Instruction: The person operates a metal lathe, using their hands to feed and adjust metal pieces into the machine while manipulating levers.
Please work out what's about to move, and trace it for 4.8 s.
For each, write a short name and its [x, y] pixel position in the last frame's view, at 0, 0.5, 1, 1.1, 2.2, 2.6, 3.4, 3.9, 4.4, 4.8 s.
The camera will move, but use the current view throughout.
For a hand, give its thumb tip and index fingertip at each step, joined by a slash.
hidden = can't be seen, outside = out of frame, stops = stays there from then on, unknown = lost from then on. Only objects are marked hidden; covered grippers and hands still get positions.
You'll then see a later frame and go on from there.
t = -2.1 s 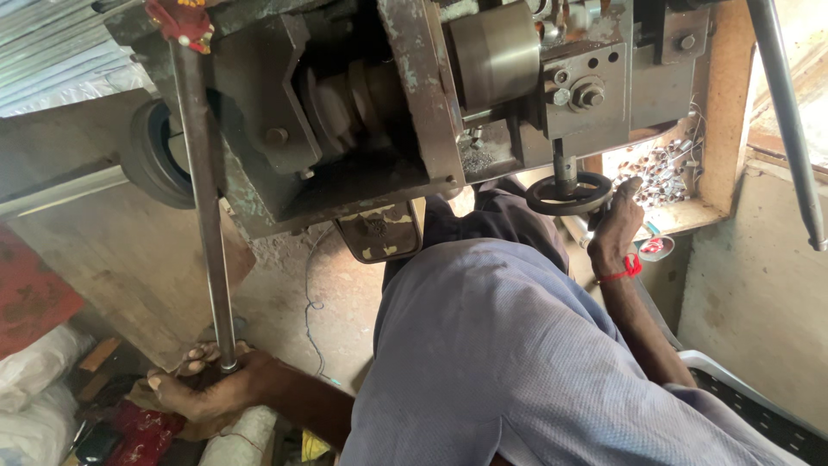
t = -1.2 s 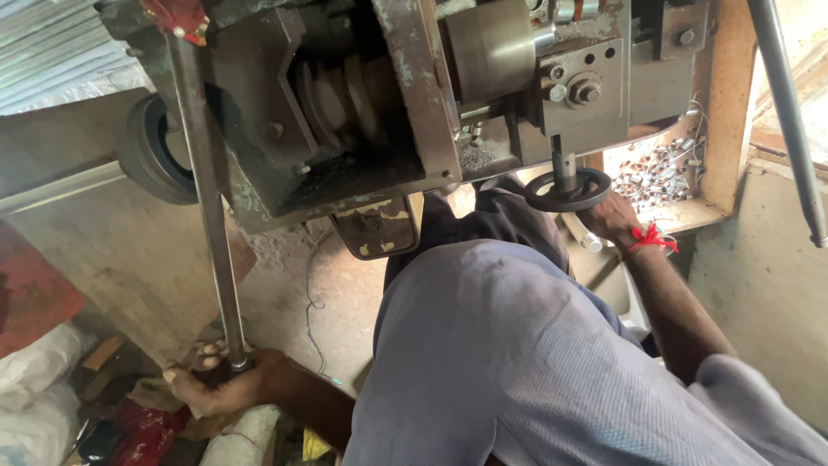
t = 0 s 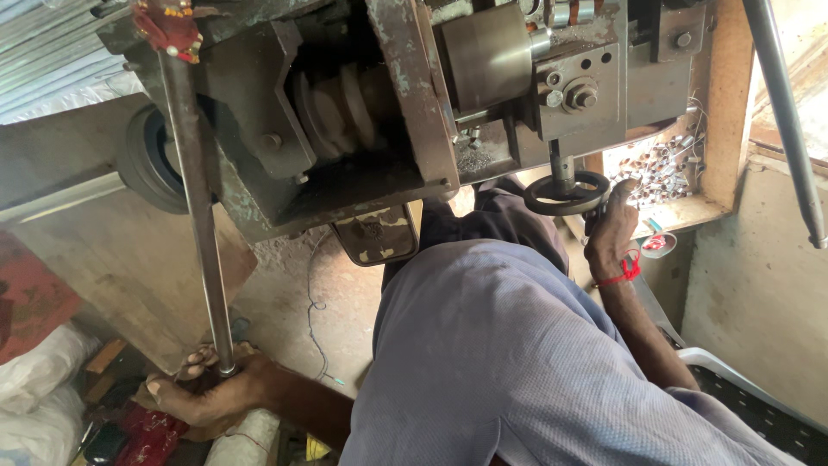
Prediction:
left hand: [197, 354]/[161, 386] [201, 357]/[165, 382] [183, 372]/[156, 379] [215, 360]/[185, 387] [197, 366]/[162, 384] [194, 368]/[164, 383] [195, 365]/[177, 384] [205, 355]/[159, 388] [199, 352]/[159, 386] [179, 374]/[145, 391]
right hand: [638, 185]/[593, 215] [544, 203]/[538, 216] [542, 214]/[532, 208] [565, 203]/[556, 198] [630, 186]/[585, 207] [633, 181]/[594, 209] [534, 206]/[530, 201] [576, 209]/[568, 209] [617, 190]/[579, 195] [635, 185]/[597, 216]

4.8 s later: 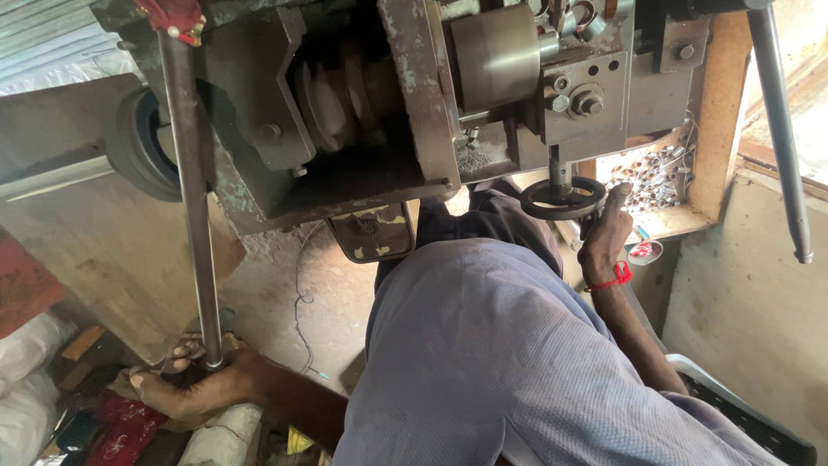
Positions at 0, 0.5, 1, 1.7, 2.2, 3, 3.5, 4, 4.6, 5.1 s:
left hand: [162, 367]/[124, 384] [189, 345]/[149, 380] [184, 351]/[149, 378] [189, 346]/[142, 385] [190, 343]/[144, 379] [175, 356]/[142, 373] [198, 347]/[157, 378] [181, 352]/[138, 377] [178, 354]/[143, 379] [179, 356]/[145, 378]
right hand: [630, 189]/[591, 218] [533, 202]/[534, 204] [534, 208]/[531, 199] [535, 220]/[530, 219] [628, 190]/[581, 210] [572, 197]/[568, 198] [539, 206]/[529, 198] [544, 215]/[539, 212] [633, 188]/[591, 216] [554, 207]/[546, 220]

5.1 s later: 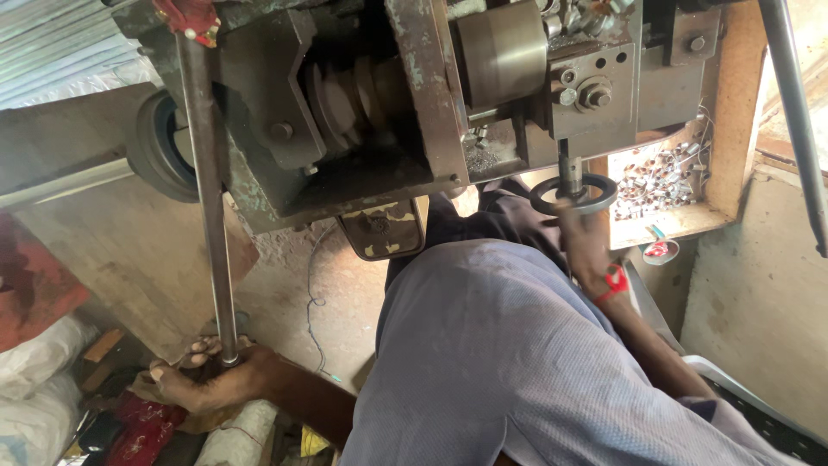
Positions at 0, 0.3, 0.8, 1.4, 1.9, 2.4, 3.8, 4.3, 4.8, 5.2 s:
right hand: [565, 206]/[557, 220] [591, 202]/[581, 205] [559, 199]/[556, 190] [565, 209]/[551, 225] [643, 184]/[596, 201] [566, 198]/[557, 214] [563, 213]/[548, 219] [641, 188]/[591, 208] [587, 202]/[570, 217] [588, 215]/[573, 220]

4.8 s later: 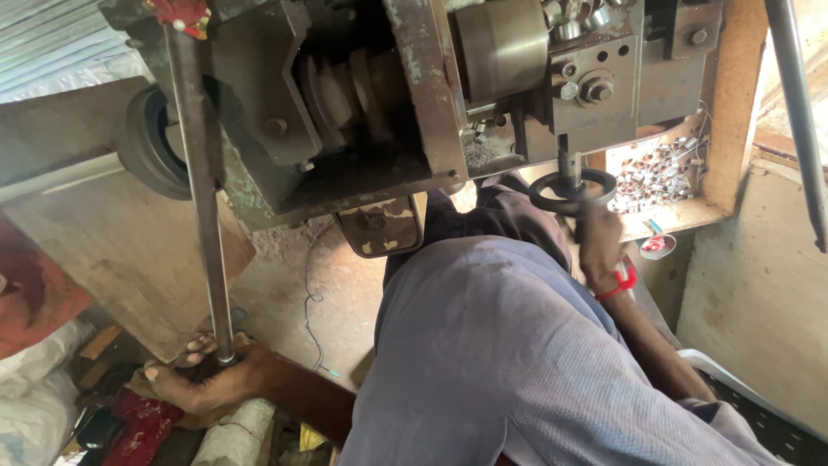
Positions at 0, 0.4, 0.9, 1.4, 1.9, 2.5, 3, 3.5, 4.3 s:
right hand: [583, 196]/[567, 212] [585, 209]/[570, 215] [540, 206]/[532, 208] [553, 209]/[546, 214] [639, 181]/[586, 200] [616, 190]/[589, 219] [563, 223]/[553, 220] [546, 211]/[539, 216] [558, 218]/[549, 232]

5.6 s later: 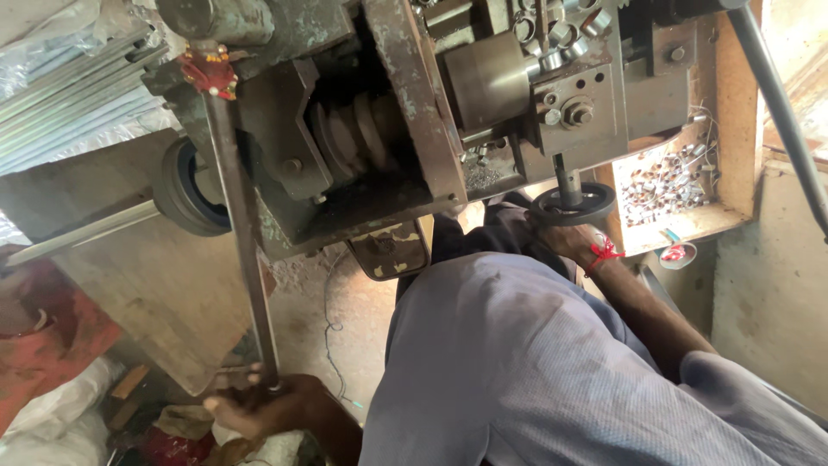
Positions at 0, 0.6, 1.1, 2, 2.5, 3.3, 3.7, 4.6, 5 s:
long steel lever with red cloth: [242, 233] [229, 226] [222, 236] [231, 231] stops
left hand: [240, 373]/[196, 399] [218, 378]/[178, 401] [210, 376]/[170, 414] [188, 412]/[172, 406] [198, 385]/[172, 395] [224, 371]/[191, 403] [216, 378]/[187, 406] [198, 386]/[163, 403] [213, 371]/[180, 402]
right hand: [535, 226]/[528, 216] [556, 249]/[553, 244] [593, 222]/[580, 226] [639, 196]/[595, 228] [650, 186]/[610, 223] [555, 226]/[545, 230] [550, 221]/[545, 213] [641, 199]/[601, 231] [650, 190]/[609, 228]

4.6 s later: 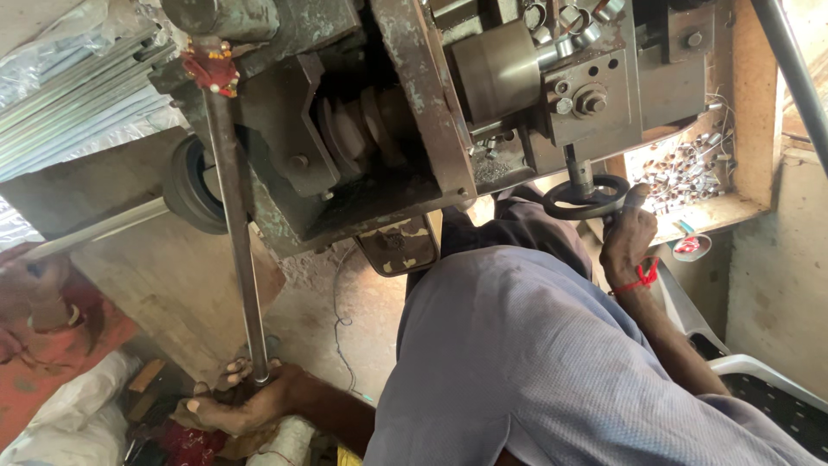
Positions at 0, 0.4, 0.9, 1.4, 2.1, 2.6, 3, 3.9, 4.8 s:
left hand: [206, 387]/[172, 404] [221, 373]/[188, 404] [206, 386]/[173, 399] [232, 368]/[192, 404] [220, 381]/[191, 402] [222, 378]/[193, 401] [215, 384]/[185, 403] [228, 376]/[190, 411] [196, 406]/[189, 400]
right hand: [647, 191]/[607, 224] [656, 181]/[615, 221] [555, 203]/[555, 203] [574, 205]/[565, 198] [567, 217]/[559, 229] [660, 186]/[612, 218] [661, 182]/[620, 216] [566, 201]/[560, 196] [641, 189]/[602, 203]

